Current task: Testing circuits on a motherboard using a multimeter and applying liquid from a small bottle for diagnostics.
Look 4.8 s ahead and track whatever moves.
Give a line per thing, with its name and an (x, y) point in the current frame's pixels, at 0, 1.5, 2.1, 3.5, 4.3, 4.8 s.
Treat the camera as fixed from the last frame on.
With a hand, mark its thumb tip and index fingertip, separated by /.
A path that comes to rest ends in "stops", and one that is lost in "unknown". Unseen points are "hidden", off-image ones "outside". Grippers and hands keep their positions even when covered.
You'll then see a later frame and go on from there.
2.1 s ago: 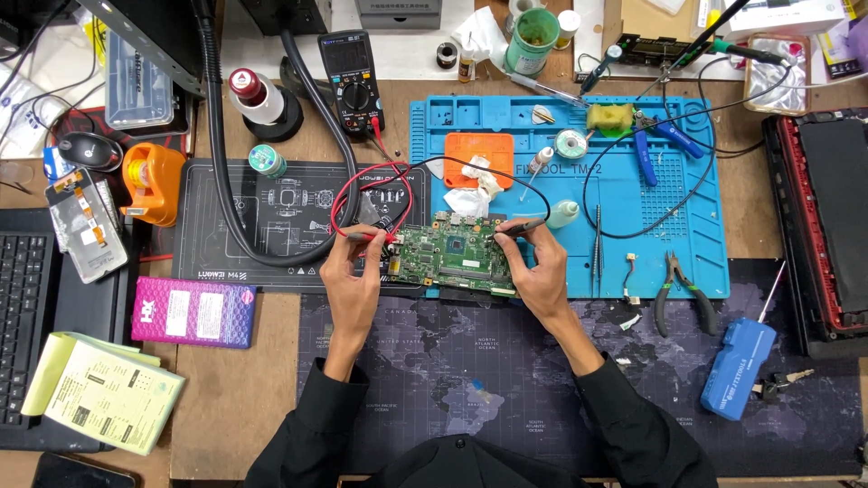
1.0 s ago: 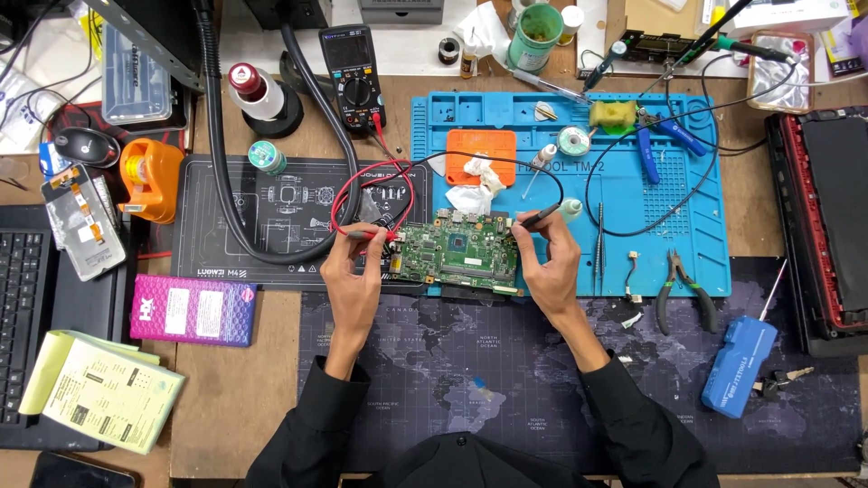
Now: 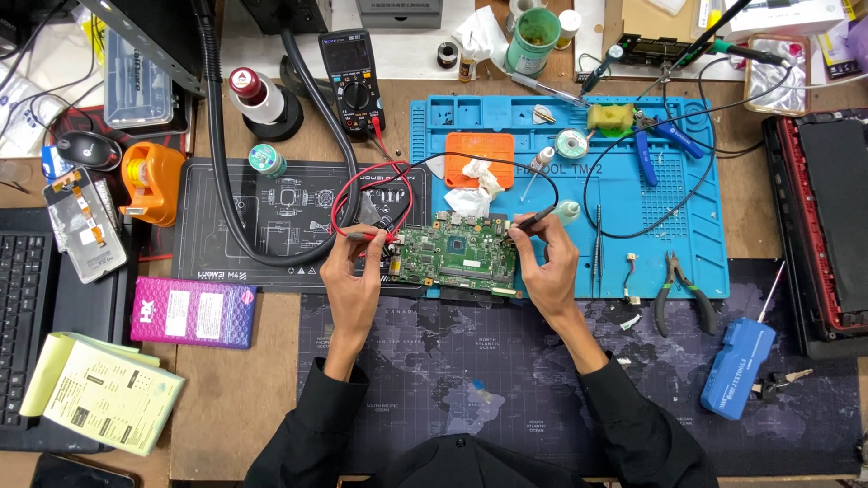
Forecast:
black multimeter probe: (536, 217) (467, 233) (537, 221) (532, 221) (469, 232) (474, 232)
right hand: (519, 227)/(517, 222) (448, 237)/(449, 234) (510, 230)/(508, 222) (517, 229)/(516, 221) (447, 238)/(450, 229) (453, 235)/(455, 230)

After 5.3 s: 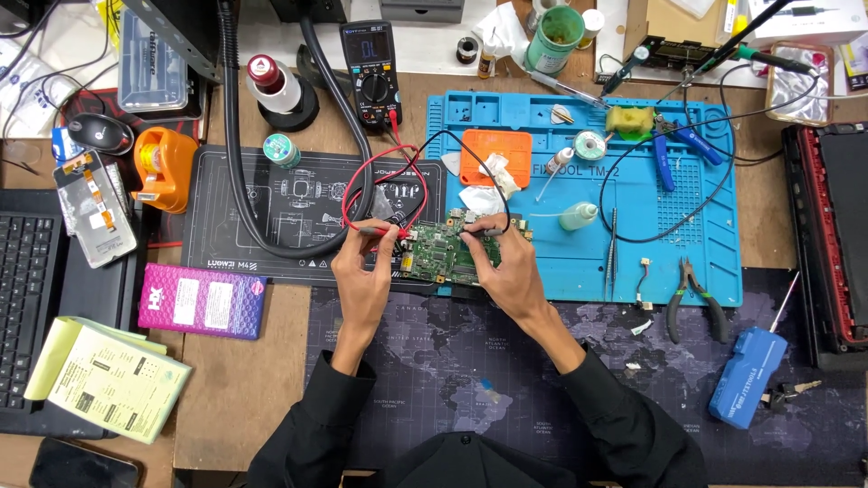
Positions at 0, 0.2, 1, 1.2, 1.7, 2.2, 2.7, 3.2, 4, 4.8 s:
black multimeter probe: (488, 232) (486, 233) (490, 231) (490, 230) (489, 229) (491, 228) (487, 227) (482, 224) (481, 224) (564, 217)
right hand: (467, 236)/(471, 232) (465, 237)/(468, 233) (468, 235)/(472, 230) (468, 235)/(472, 230) (468, 234)/(472, 229) (468, 233)/(472, 228) (466, 233)/(470, 227) (460, 229)/(464, 224) (461, 228)/(464, 225) (545, 228)/(545, 217)

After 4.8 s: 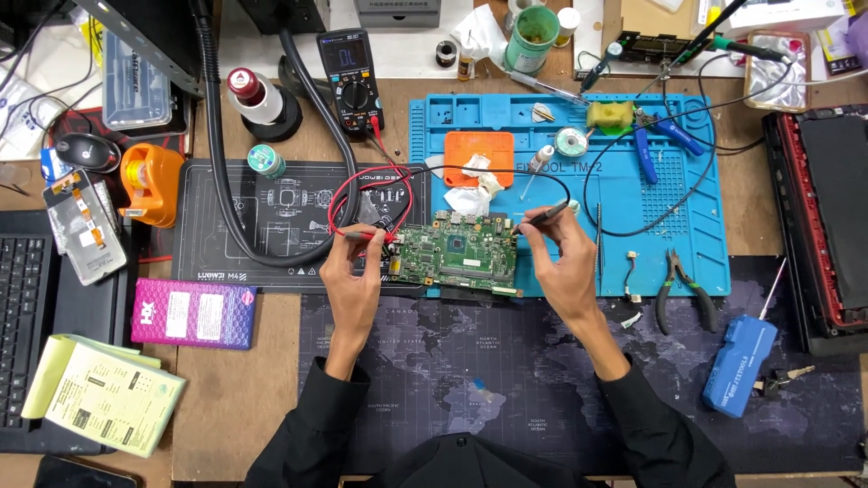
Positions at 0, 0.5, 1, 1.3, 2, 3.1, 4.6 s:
black multimeter probe: (545, 214) (538, 219) (536, 219) (535, 219) (532, 218) (480, 219) (462, 222)
right hand: (528, 225)/(527, 215) (521, 230)/(519, 221) (519, 230)/(518, 222) (519, 229)/(518, 221) (516, 228)/(516, 220) (455, 230)/(459, 222) (448, 232)/(443, 225)

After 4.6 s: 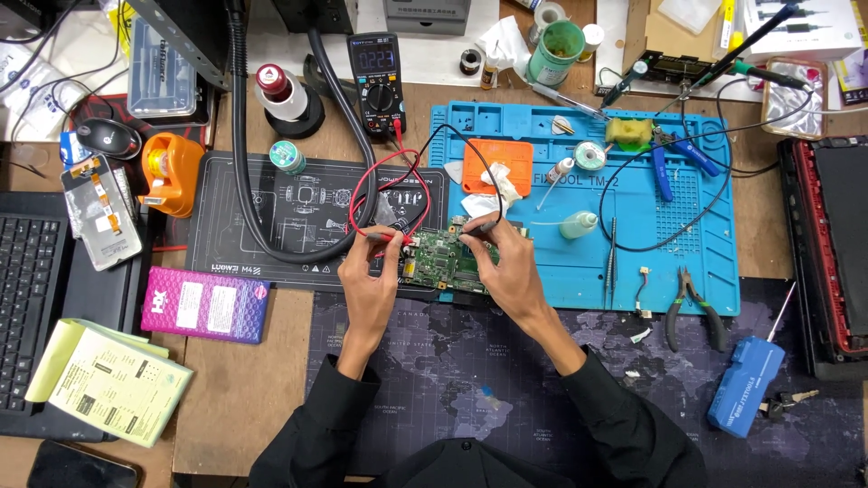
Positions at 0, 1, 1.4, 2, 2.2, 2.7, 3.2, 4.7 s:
red multimeter probe: (384, 237) (271, 264) (261, 253) (259, 265) stops
black multimeter probe: (481, 228) hidden hidden (273, 270) stops
crumpled white tissues: (490, 194) (490, 194) (490, 194) (490, 194) (490, 194) (490, 194) (496, 183) (444, 136)
pale green squeeze bottle: (578, 225) (578, 225) (578, 225) (578, 225) (578, 225) (578, 225) (588, 222) (598, 206)
left hand: (398, 238)/(397, 235) (274, 253)/(274, 248) (270, 255)/(251, 233) (412, 272)/(403, 258) (412, 275)/(408, 254) (413, 278)/(403, 252) (482, 216)/(503, 207) (416, 249)/(420, 245)
right hand: (467, 237)/(463, 230) (353, 309)/(335, 282) (429, 309)/(415, 295) (514, 296)/(534, 258) (519, 295)/(532, 256) (561, 258)/(580, 264) (579, 231)/(602, 211) (591, 217)/(610, 191)

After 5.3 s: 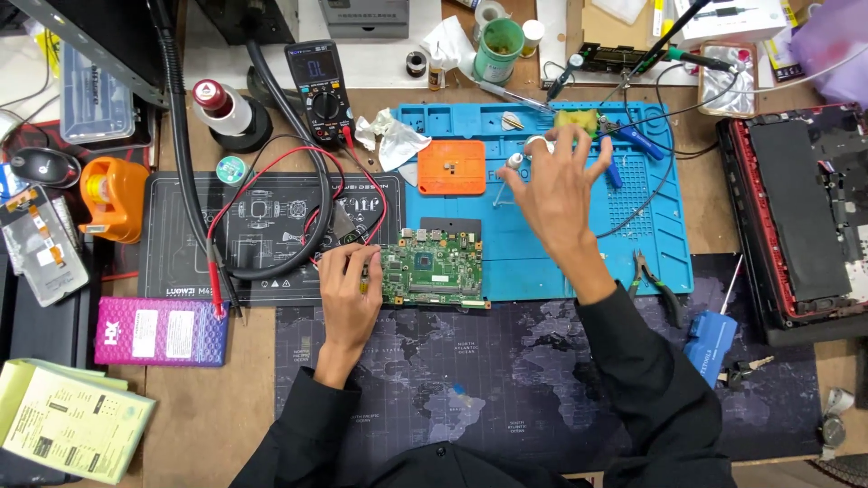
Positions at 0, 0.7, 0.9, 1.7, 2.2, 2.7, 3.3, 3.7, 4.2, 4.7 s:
small needle-tip bottle with white cap: (513, 164) (506, 240) (496, 242) (490, 248) (491, 247) (493, 248) (485, 250) stops
right hand: (509, 171)/(529, 158) (502, 242)/(502, 217) (493, 245)/(492, 232) (486, 253)/(487, 243) (487, 251)/(489, 242) (487, 254)/(490, 243) (479, 253)/(483, 244) stops

